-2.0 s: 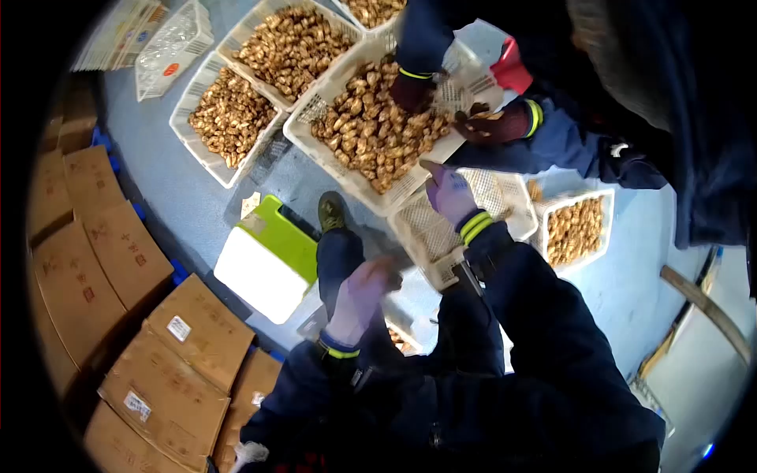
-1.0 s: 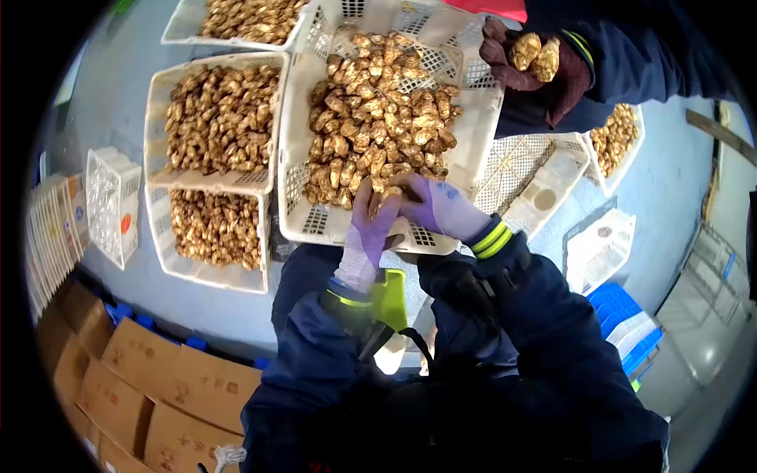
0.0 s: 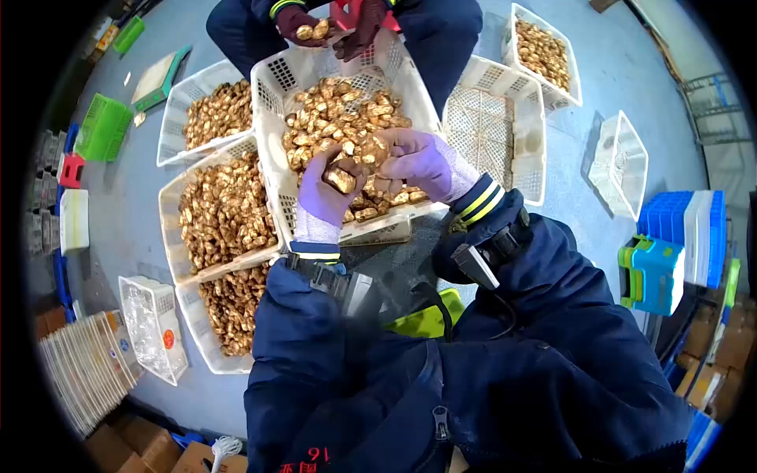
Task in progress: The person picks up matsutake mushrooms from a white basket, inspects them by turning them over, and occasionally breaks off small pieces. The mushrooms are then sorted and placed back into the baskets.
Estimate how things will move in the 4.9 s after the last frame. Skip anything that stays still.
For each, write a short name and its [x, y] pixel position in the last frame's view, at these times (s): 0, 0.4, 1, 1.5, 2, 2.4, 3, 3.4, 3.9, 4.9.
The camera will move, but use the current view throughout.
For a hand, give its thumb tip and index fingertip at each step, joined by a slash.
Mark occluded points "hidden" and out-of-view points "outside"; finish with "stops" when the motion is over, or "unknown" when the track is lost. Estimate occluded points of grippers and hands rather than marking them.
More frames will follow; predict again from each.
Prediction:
small pale matsutake mushroom: [341, 180] [353, 189] [362, 188] [349, 192] [319, 205] [329, 206] [319, 205] [303, 203] [332, 217] hidden
thick mottled matsutake mushroom: [373, 150] [423, 172] [418, 153] [383, 184] hidden hidden hidden hidden hidden hidden
tan matsutake mushroom: hidden hidden hidden hidden hidden hidden hidden [304, 186] [339, 204] hidden
left hand: [329, 159]/[339, 146] [338, 179]/[348, 158] [350, 170]/[361, 157] [342, 178]/[344, 168] [315, 186]/[311, 178] [309, 173]/[336, 175] [313, 180]/[318, 170] [292, 183]/[294, 169] [332, 192]/[337, 185] [255, 180]/[275, 169]
right hand: [387, 166]/[371, 148] [443, 168]/[404, 153] [438, 151]/[403, 145] [389, 192]/[379, 179] [398, 134]/[394, 130] [376, 142]/[382, 140] [399, 140]/[404, 142] [368, 161]/[373, 155] [368, 147]/[381, 144] [379, 167]/[384, 165]

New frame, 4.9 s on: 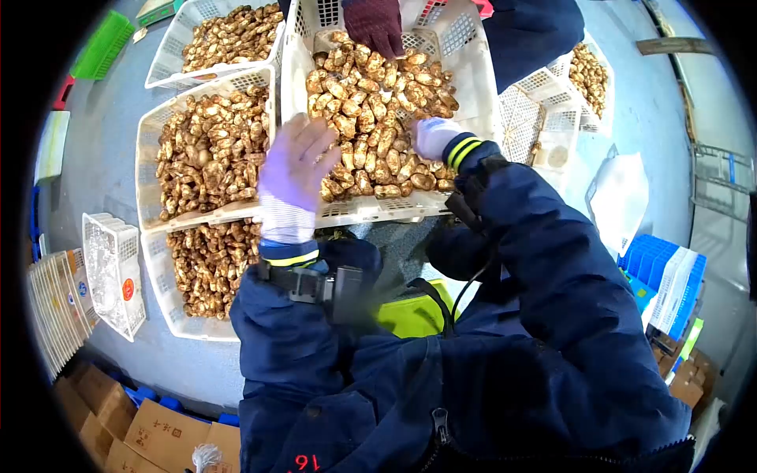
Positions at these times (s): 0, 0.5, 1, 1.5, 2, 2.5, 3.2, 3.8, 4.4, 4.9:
tan matsutake mushroom: hidden hidden [352, 170] [353, 186] [349, 181] [268, 174] hidden hidden hidden hidden
long matsutake mushroom: hidden hidden hidden hidden [355, 157] [268, 154] hidden hidden hidden hidden
pale-stemmed matsutake mushroom: hidden hidden hidden hidden hidden [415, 113] [363, 123] [342, 133] hidden hidden
mottled matsutake mushroom: hidden hidden hidden hidden hidden hidden hidden hidden [455, 135] [398, 174]
left hand: [281, 128]/[305, 118] [330, 150]/[328, 144] [351, 151]/[351, 147] [350, 146]/[353, 144] [346, 140]/[358, 135] [224, 143]/[256, 121] [332, 140]/[335, 139] [335, 141]/[330, 114] [331, 117]/[343, 114] [396, 159]/[392, 137]
right hand: [418, 144]/[421, 142] [389, 143]/[378, 128] [364, 118]/[373, 102] [363, 123]/[369, 109] [330, 82]/[329, 69] [422, 105]/[414, 104] [368, 118]/[355, 102] [371, 115]/[359, 107] [467, 139]/[433, 135] [399, 183]/[402, 174]

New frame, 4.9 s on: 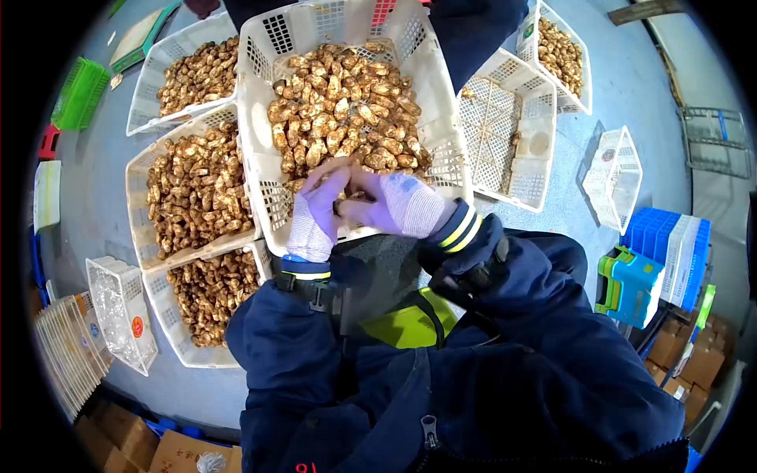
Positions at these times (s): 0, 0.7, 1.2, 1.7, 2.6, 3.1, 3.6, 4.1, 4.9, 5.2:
mottled matsutake mushroom: [354, 194] [314, 204] [314, 203] [310, 208] [319, 200] hidden hidden hidden hidden hidden
long pale matsutake mushroom: hidden [298, 184] [316, 176] [313, 179] [329, 167] hidden hidden hidden hidden hidden
left hand: [349, 180]/[344, 159] [317, 172]/[314, 154] [304, 168]/[318, 145] [301, 172]/[318, 150] [317, 169]/[324, 143] [219, 174]/[251, 161] [227, 173]/[236, 156] [315, 178]/[317, 167] [308, 176]/[313, 168] [340, 186]/[348, 179]
right hand: [354, 204]/[359, 192] [378, 105]/[374, 98] [403, 109]/[399, 100] [392, 137]/[389, 113] [405, 140]/[397, 142] [412, 137]/[411, 124] [343, 188]/[319, 180] [350, 125]/[355, 118] [292, 128]/[281, 113] [330, 144]/[327, 123]

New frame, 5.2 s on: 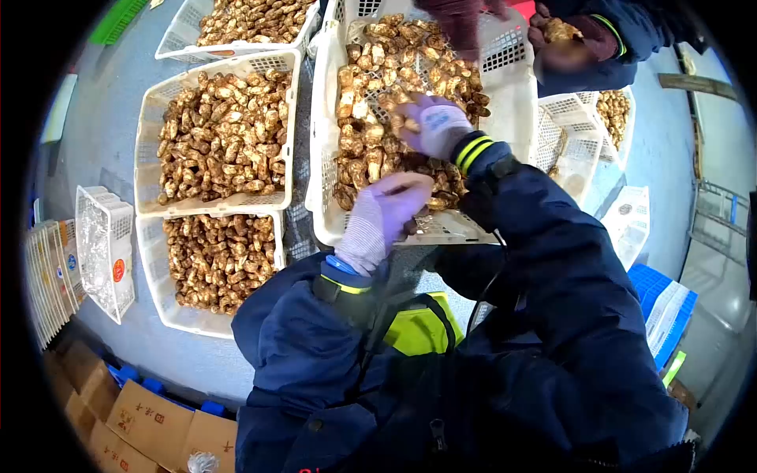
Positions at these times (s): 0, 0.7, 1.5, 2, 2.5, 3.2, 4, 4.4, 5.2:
slender matsutake mushroom: hidden [390, 221] [397, 217] [383, 204] [263, 158] hidden hidden hidden hidden
plump matsutake mushroom: hidden [461, 116] [409, 187] [399, 172] [269, 133] hidden hidden hidden hidden
small pale matsutake mushroom: hidden hidden hidden hidden hidden [410, 201] [434, 229] [446, 244] [405, 217]
left hand: [426, 192]/[431, 184] [395, 179]/[398, 156] [408, 179]/[418, 166] [359, 150]/[402, 135] [207, 168]/[281, 113] [438, 211]/[435, 198] [433, 194]/[437, 181] [467, 261]/[474, 256] [452, 216]/[459, 203]
right hand: [402, 133]/[401, 109] [453, 119]/[463, 113] [400, 94]/[400, 89] [416, 116]/[420, 101] [478, 141]/[467, 147] [378, 132]/[360, 116] [556, 124]/[533, 116] [519, 103]/[506, 90] [464, 117]/[452, 119]

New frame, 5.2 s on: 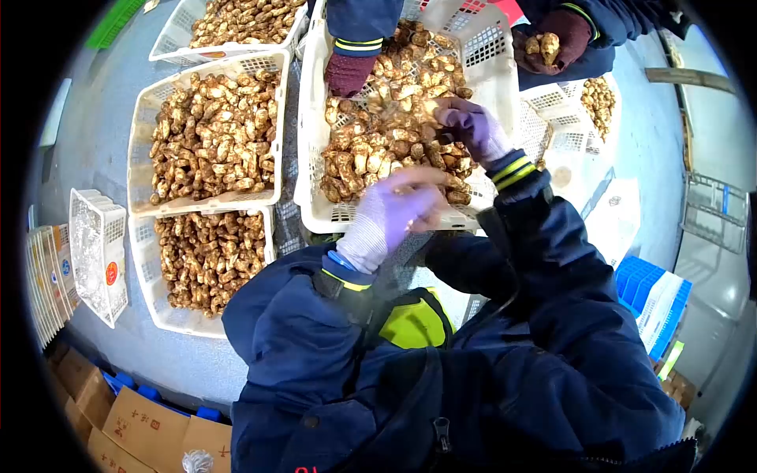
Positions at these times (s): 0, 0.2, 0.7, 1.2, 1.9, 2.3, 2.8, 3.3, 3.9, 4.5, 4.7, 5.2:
plump matsutake mushroom: [427, 112] [401, 162] [223, 120] hidden hidden hidden hidden hidden hidden hidden hidden hidden
brown-capped matsutake mushroom: hidden hidden hidden [353, 181] [350, 164] [367, 171] [269, 135] hidden hidden hidden hidden hidden
thick tan matsutake mushroom: hidden hidden hidden hidden hidden [377, 142] [255, 104] hidden hidden hidden hidden hidden
long pale matsutake mushroom: hidden hidden hidden hidden hidden hidden [428, 120] [320, 139] [371, 187] [381, 169] stops
dark-capped matsutake mushroom: hidden hidden hidden hidden hidden hidden hidden hidden [439, 138] [409, 145] [417, 150] [435, 139]
left hand: [435, 196]/[443, 185] [379, 153]/[384, 135] [223, 141]/[276, 129] [351, 150]/[353, 139] [310, 135]/[359, 136] [341, 133]/[366, 122] [224, 130]/[272, 103] [317, 126]/[316, 108] [388, 160]/[388, 142] [409, 166]/[388, 151] [419, 170]/[397, 141] [409, 168]/[407, 155]
right hand: [445, 105]/[434, 108] [426, 122]/[421, 116] [410, 162]/[405, 158] [415, 96]/[407, 82] [375, 134]/[380, 121] [375, 145]/[374, 135] [443, 120]/[430, 117] [431, 134]/[420, 123] [457, 128]/[428, 124] [436, 152]/[412, 132] [437, 149]/[420, 128] [456, 152]/[430, 116]

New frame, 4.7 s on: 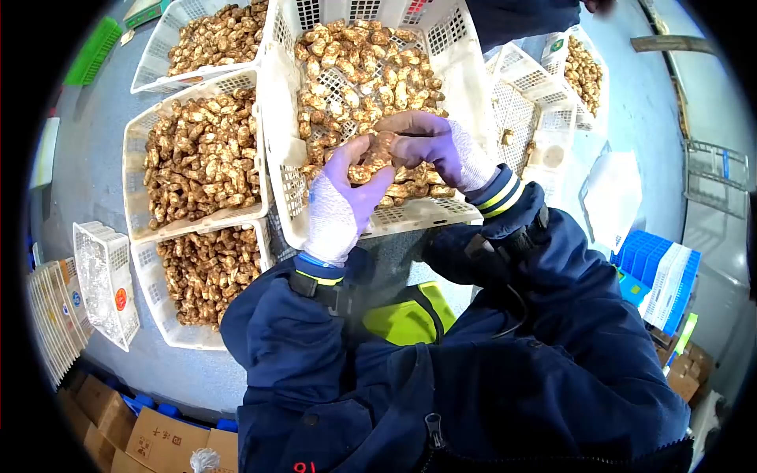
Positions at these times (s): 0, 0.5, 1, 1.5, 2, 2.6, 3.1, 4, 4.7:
dark-capped matsutake mushroom: [381, 149] [396, 136] [383, 145] hidden hidden hidden hidden hidden hidden
small pale matsutake mushroom: hidden hidden hidden hidden [349, 199] [341, 186] [316, 176] [293, 183] hidden
long matsutake mushroom: hidden hidden hidden hidden hidden [360, 150] [336, 166] [290, 162] hidden
left hand: [385, 169]/[361, 143] [372, 168]/[371, 155] [376, 163]/[366, 145] [177, 178]/[224, 131] [360, 165]/[364, 152] [337, 153]/[343, 143] [277, 142]/[321, 150] [257, 146]/[292, 132] [270, 141]/[297, 126]
right hand: [399, 145]/[382, 127] [419, 145]/[389, 113] [400, 154]/[378, 123] [418, 179]/[415, 152] [408, 140]/[399, 126] [384, 141]/[375, 139] [368, 151]/[364, 145] [412, 142]/[404, 136] [385, 164]/[379, 147]

